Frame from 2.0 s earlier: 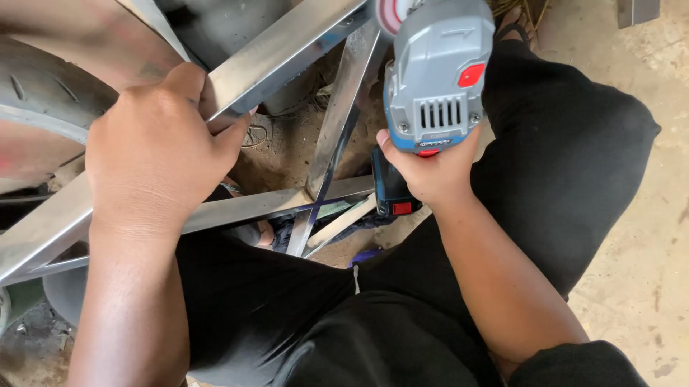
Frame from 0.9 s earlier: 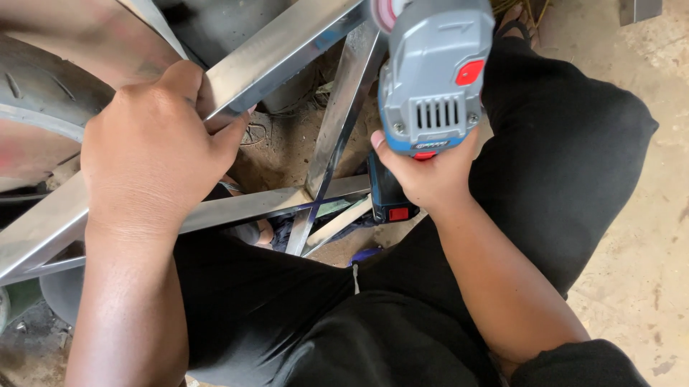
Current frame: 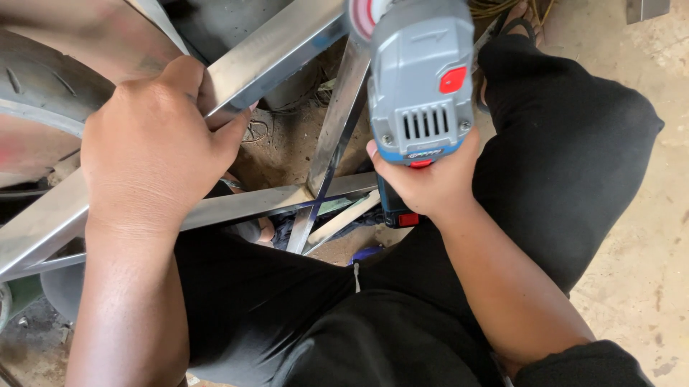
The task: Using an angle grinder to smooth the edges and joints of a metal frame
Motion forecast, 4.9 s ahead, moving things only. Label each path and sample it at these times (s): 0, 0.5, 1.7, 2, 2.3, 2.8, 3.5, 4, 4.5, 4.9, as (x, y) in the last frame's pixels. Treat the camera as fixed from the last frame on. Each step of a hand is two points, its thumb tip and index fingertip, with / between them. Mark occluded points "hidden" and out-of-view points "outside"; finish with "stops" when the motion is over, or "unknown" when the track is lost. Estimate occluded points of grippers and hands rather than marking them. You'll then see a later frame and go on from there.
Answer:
blue and grey cordless angle grinder: (419, 112) (416, 114) (433, 106) (397, 127) (420, 117) (414, 122) (419, 117) (414, 122) (456, 89) (437, 101)
square-tube steel frame: (297, 138) (293, 136) (288, 135) (286, 138) (284, 138) stops
left hand: (239, 118)/(192, 119) (238, 114)/(193, 117) (239, 118)/(195, 116) (238, 119)/(194, 112) (242, 114)/(195, 112) (237, 115)/(192, 111) (235, 110)/(194, 107) (239, 112)/(197, 102) (235, 111)/(198, 106) (245, 111)/(195, 111)
right hand: (371, 144)/(401, 130) (365, 146)/(391, 134) (381, 139)/(446, 106) (353, 162)/(382, 138) (368, 149)/(402, 121) (363, 157)/(403, 114) (370, 151)/(409, 101) (363, 152)/(406, 105) (403, 109)/(441, 73) (383, 127)/(417, 86)

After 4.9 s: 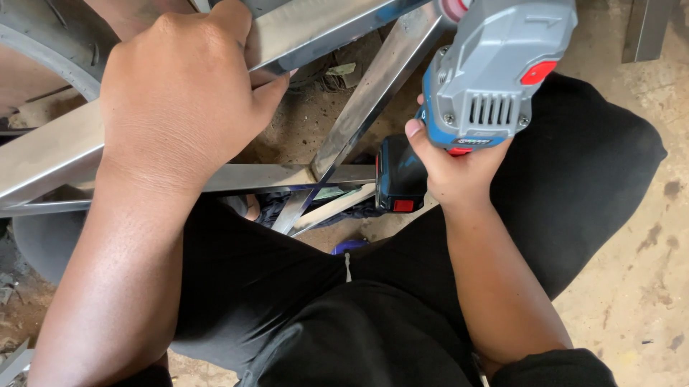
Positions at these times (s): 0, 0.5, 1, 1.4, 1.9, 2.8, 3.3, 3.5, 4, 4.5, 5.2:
blue and grey cordless angle grinder: (476, 102) (496, 95) (515, 87) (501, 99) (496, 95) (483, 100) (516, 91) (507, 95) (503, 91) (482, 101) (465, 112)
right hand: (414, 120)/(460, 84) (433, 107)/(474, 76) (453, 90)/(500, 65) (435, 111)/(494, 75) (434, 106)/(476, 76) (418, 115)/(485, 77) (453, 92)/(500, 72) (441, 100)/(496, 72) (437, 97)/(492, 69) (417, 117)/(467, 82) (406, 126)/(449, 102)

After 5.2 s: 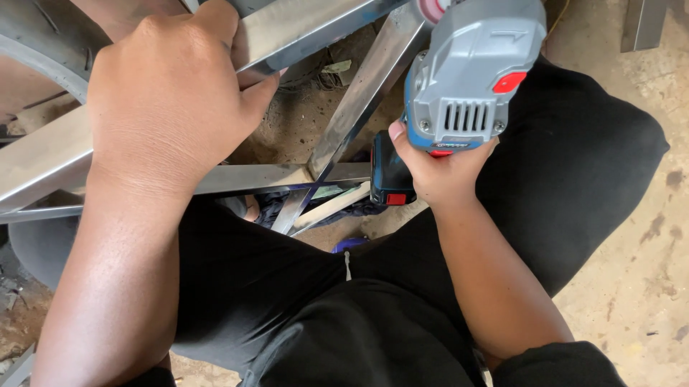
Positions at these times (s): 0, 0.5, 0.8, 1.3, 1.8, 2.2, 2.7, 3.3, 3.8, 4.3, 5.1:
blue and grey cordless angle grinder: (458, 105) (471, 96) (448, 110) (461, 102) (451, 108) (444, 112) (449, 110) (420, 122) (441, 112) stops
left hand: (264, 80)/(214, 69) (263, 80)/(215, 67) (263, 80)/(215, 67) (266, 79)/(217, 60) stops
right hand: (399, 122)/(441, 96) (409, 110)/(464, 76) (390, 124)/(450, 99) (403, 117)/(471, 84) (393, 124)/(443, 95) (388, 125)/(419, 125) (392, 125)/(440, 94) (364, 147)/(405, 112) (384, 130)/(426, 107) (376, 136)/(418, 110) (378, 134)/(429, 101)

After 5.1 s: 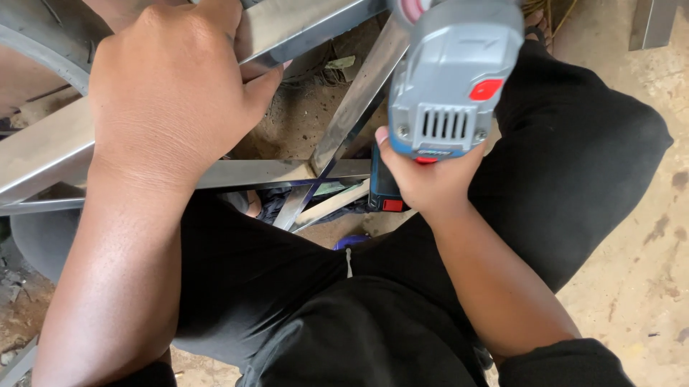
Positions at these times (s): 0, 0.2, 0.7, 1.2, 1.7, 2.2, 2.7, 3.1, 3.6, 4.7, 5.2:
blue and grey cordless angle grinder: (441, 111) (465, 99) (435, 113) (444, 110) (454, 104) (443, 110) (460, 102) (452, 106) (478, 91) (432, 113) (422, 117)
right hand: (382, 130)/(434, 98) (404, 116)/(474, 82) (376, 138)/(421, 108) (386, 134)/(452, 102) (394, 122)/(441, 99) (385, 130)/(433, 101) (400, 119)/(452, 88) (390, 123)/(432, 103) (415, 109)/(485, 77) (376, 136)/(442, 93) (371, 141)/(435, 95)

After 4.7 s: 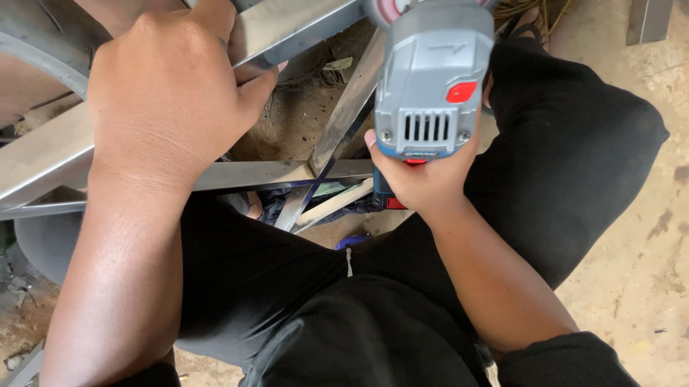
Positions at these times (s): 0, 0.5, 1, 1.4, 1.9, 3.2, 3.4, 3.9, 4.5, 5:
blue and grey cordless angle grinder: (425, 111) (415, 115) (438, 107) (439, 105) (485, 80) (450, 101) (490, 79) (448, 101) (472, 88) (483, 84)
right hand: (371, 134)/(434, 90) (365, 139)/(426, 92) (381, 128)/(442, 91) (383, 125)/(438, 88) (422, 96)/(493, 70) (391, 120)/(450, 74) (424, 97)/(495, 64) (389, 121)/(450, 79) (411, 104)/(474, 72) (421, 99)/(486, 69)

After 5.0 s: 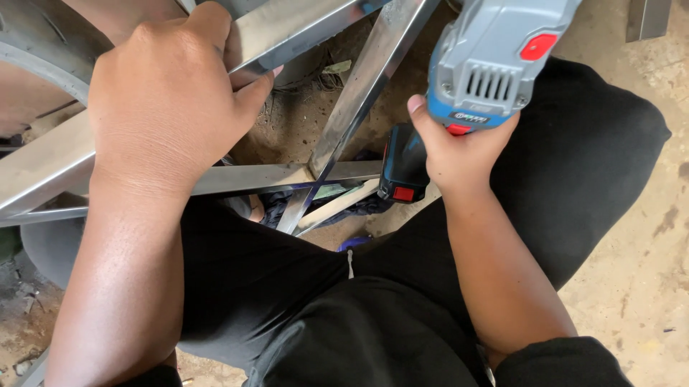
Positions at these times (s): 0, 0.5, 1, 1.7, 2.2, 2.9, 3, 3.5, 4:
blue and grey cordless angle grinder: (478, 82) (435, 105) (498, 78) (453, 97) (459, 90) (472, 90) (490, 100) (455, 158) (505, 163)
square-tube steel frame: (303, 116) (303, 115) (301, 116) (303, 115) (301, 115) (294, 116) (287, 117) (270, 127) (269, 127)
left hand: (263, 78)/(211, 69) (261, 78)/(210, 70) (261, 77)/(208, 70) (262, 76)/(213, 72) (262, 77)/(209, 68) (258, 78)/(205, 67) (264, 74)/(206, 61) (267, 80)/(210, 61) (270, 75)/(214, 46)
right hand: (417, 98)/(481, 67) (382, 126)/(450, 78) (433, 83)/(478, 62) (396, 116)/(453, 82) (402, 108)/(462, 77) (401, 112)/(437, 85) (416, 120)/(466, 84) (429, 195)/(413, 145) (503, 211)/(455, 165)

